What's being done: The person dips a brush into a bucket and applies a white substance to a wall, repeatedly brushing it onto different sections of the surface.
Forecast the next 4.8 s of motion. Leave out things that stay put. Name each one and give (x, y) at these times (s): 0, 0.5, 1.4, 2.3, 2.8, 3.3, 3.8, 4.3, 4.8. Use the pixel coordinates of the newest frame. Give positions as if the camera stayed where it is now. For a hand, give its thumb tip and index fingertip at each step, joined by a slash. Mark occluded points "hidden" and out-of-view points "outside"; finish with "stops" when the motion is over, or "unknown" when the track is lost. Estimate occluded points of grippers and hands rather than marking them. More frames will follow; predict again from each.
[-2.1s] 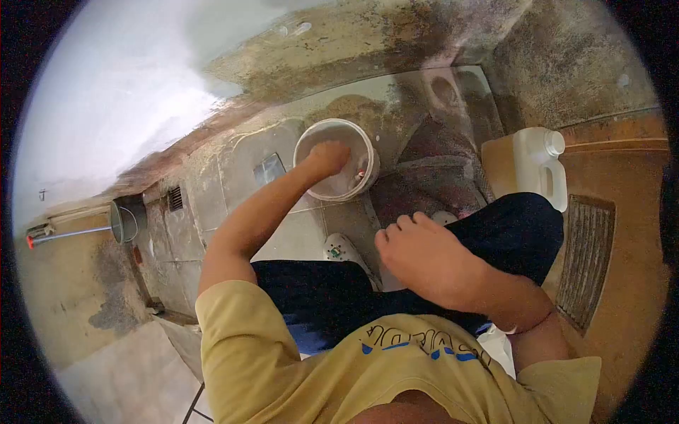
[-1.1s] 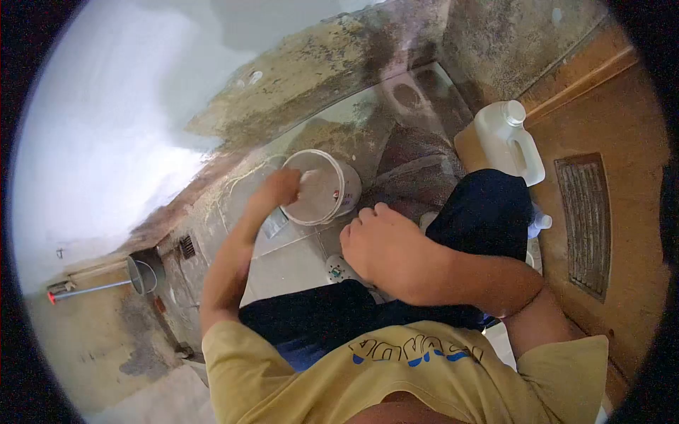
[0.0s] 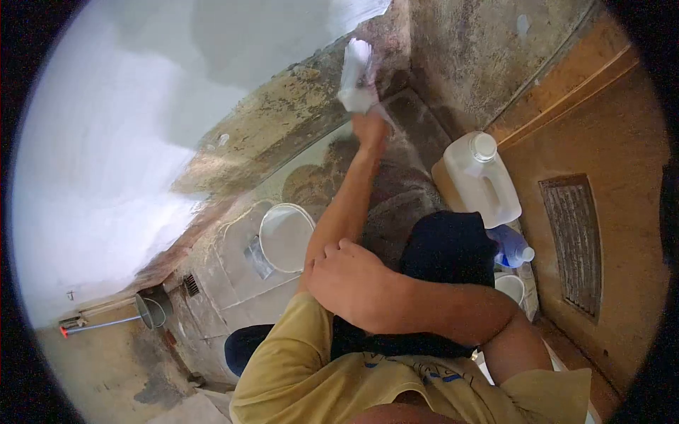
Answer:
wide paintbrush coated in white: (359, 100) (340, 112) (338, 92) (349, 34) (351, 47) (280, 228) (278, 224) (276, 219) (377, 70)
left hand: (374, 100)/(373, 100) (355, 130)/(350, 129) (359, 93)/(351, 93) (361, 57)/(359, 59) (367, 67)/(364, 66) (265, 234)/(255, 237) (303, 236)/(294, 237) (261, 235)/(252, 242) (382, 97)/(372, 85)
right hand: (338, 289)/(327, 273) (330, 264)/(318, 244) (271, 272)/(248, 249) (272, 282)/(260, 264) (268, 293)/(247, 271) (281, 295)/(265, 277) (276, 299)/(265, 285) (267, 323)/(263, 310) (245, 294)/(233, 269)

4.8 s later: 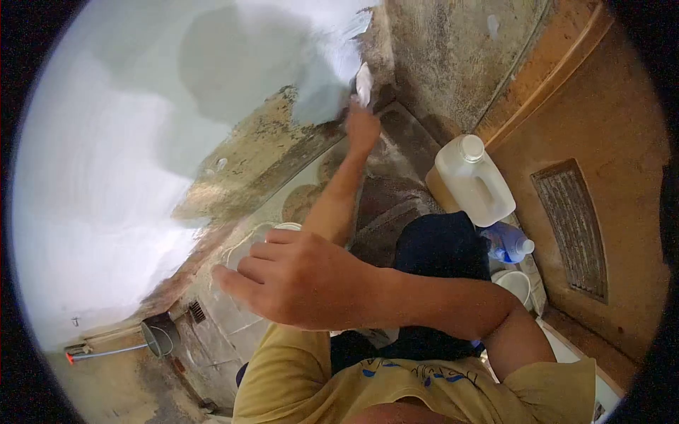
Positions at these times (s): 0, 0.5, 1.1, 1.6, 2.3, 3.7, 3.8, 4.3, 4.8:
wide paintbrush coated in white: (364, 87) (391, 62) (361, 86) (320, 136) (323, 132) hidden hidden (274, 253) (319, 146)
left hand: (371, 112)/(360, 102) (409, 77)/(406, 77) (379, 91)/(377, 97) (344, 141)/(342, 148) (340, 137)/(340, 141) (302, 255)/(302, 255) (300, 253)/(300, 255) (256, 269)/(253, 263) (309, 172)/(301, 177)
right hand: (254, 300)/(242, 277) (254, 272)/(237, 252) (255, 276)/(241, 260) (265, 284)/(255, 270) (255, 286)/(253, 278) (337, 283)/(334, 264) (339, 281)/(337, 264) (334, 294)/(325, 276) (331, 360)/(329, 348)

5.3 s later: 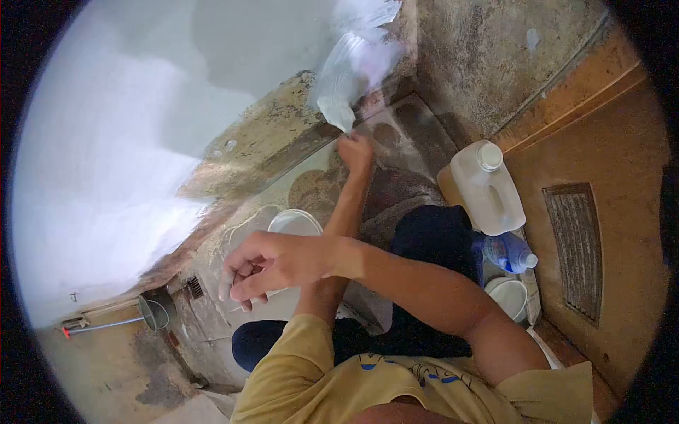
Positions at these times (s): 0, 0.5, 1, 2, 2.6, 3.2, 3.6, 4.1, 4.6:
wide paintbrush coated in white: (338, 116) (370, 51) (355, 68) (402, 38) (413, 18) (285, 121) (407, 26) (387, 48) (386, 34)
left hand: (353, 126)/(352, 131) (382, 72)/(382, 80) (372, 79)/(378, 89) (410, 69)/(403, 77) (409, 35)/(401, 43) (294, 142)/(293, 154) (403, 46)/(394, 55) (391, 68)/(385, 79) (386, 56)/(380, 67)
right hand: (238, 298)/(234, 300) (243, 307)/(246, 304) (242, 308)/(250, 302) (232, 295)/(234, 280) (246, 282)/(240, 259) (262, 314)/(230, 291) (271, 332)/(244, 308) (235, 312)/(216, 290) (227, 247)/(227, 239)

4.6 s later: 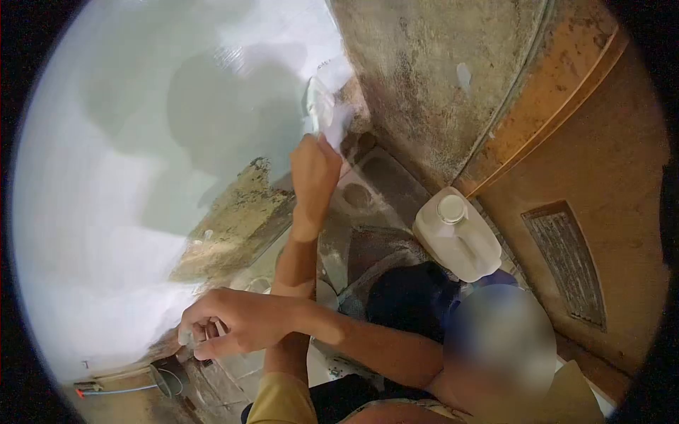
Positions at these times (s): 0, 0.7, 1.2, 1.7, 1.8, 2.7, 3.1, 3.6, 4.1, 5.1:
wide paintbrush coated in white: (319, 109) (322, 102) (330, 92) (328, 93) (326, 106) (338, 82) (338, 77) (341, 70) (348, 89) (344, 79)
left hand: (324, 134)/(321, 145) (325, 127)/(317, 142) (328, 117)/(325, 132) (329, 110)/(327, 127) (326, 125)/(326, 143) (342, 107)/(337, 118) (341, 102)/(333, 113) (350, 101)/(339, 103) (349, 115)/(341, 113) (346, 107)/(333, 102)
right hand: (202, 352)/(204, 342) (203, 364)/(193, 345) (218, 352)/(212, 339) (215, 355)/(212, 342) (213, 362)/(210, 348) (212, 359)/(204, 345) (212, 356)/(204, 342) (198, 350)/(191, 338) (205, 351)/(200, 339) (205, 361)/(200, 344)

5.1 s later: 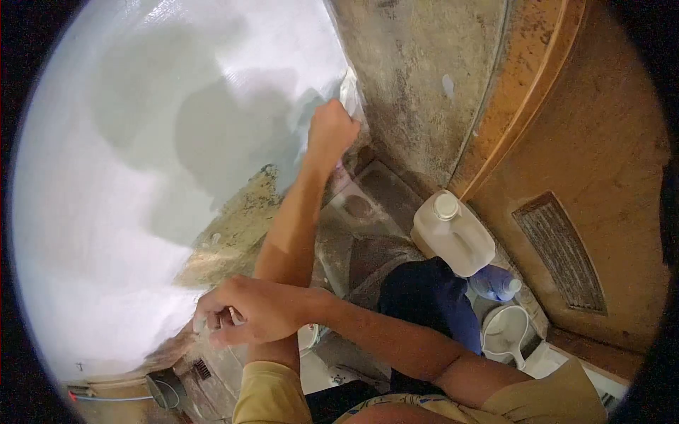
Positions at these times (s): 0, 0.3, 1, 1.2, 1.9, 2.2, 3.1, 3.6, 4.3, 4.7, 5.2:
wide paintbrush coated in white: (348, 93) (325, 39) outside hidden outside (326, 40) (304, 59) outside (312, 27) (247, 76) (327, 53)
left hand: (349, 118)/(338, 114) (322, 51)/(300, 51) unknown
right hand: (218, 338)/(213, 324) (275, 402)/(237, 394) (287, 372)/(259, 369) (282, 371)/(257, 363) (282, 360)/(277, 351) (297, 399)/(288, 394) (299, 364)/(296, 358) (292, 364)/(286, 360) (293, 367)/(284, 361) (287, 368)/(287, 365) (288, 361)/(287, 357)

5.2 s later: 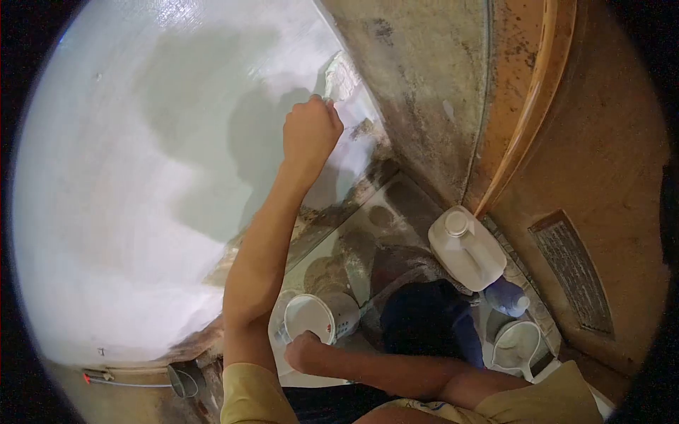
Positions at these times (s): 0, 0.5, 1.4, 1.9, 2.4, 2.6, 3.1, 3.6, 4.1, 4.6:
wide paintbrush coated in white: (337, 81) (262, 166) (309, 157) (347, 135) (278, 291) (291, 320) (313, 323) (331, 325) stops
left hand: (330, 100)/(319, 113) (255, 196)/(254, 205) (308, 187)/(301, 197) (342, 156)/(335, 162) (265, 304)/(262, 312) (275, 327)/(269, 328) (309, 320)/(310, 317) (317, 327)/(319, 320) stops
right hand: (302, 357)/(302, 354) (304, 368)/(304, 366) (305, 364)/(305, 362) (310, 353)/(311, 351) (323, 363)/(325, 361) (343, 367)/(347, 363) (382, 343)/(371, 321) (466, 312)/(480, 292) outside (488, 405)/(486, 403)

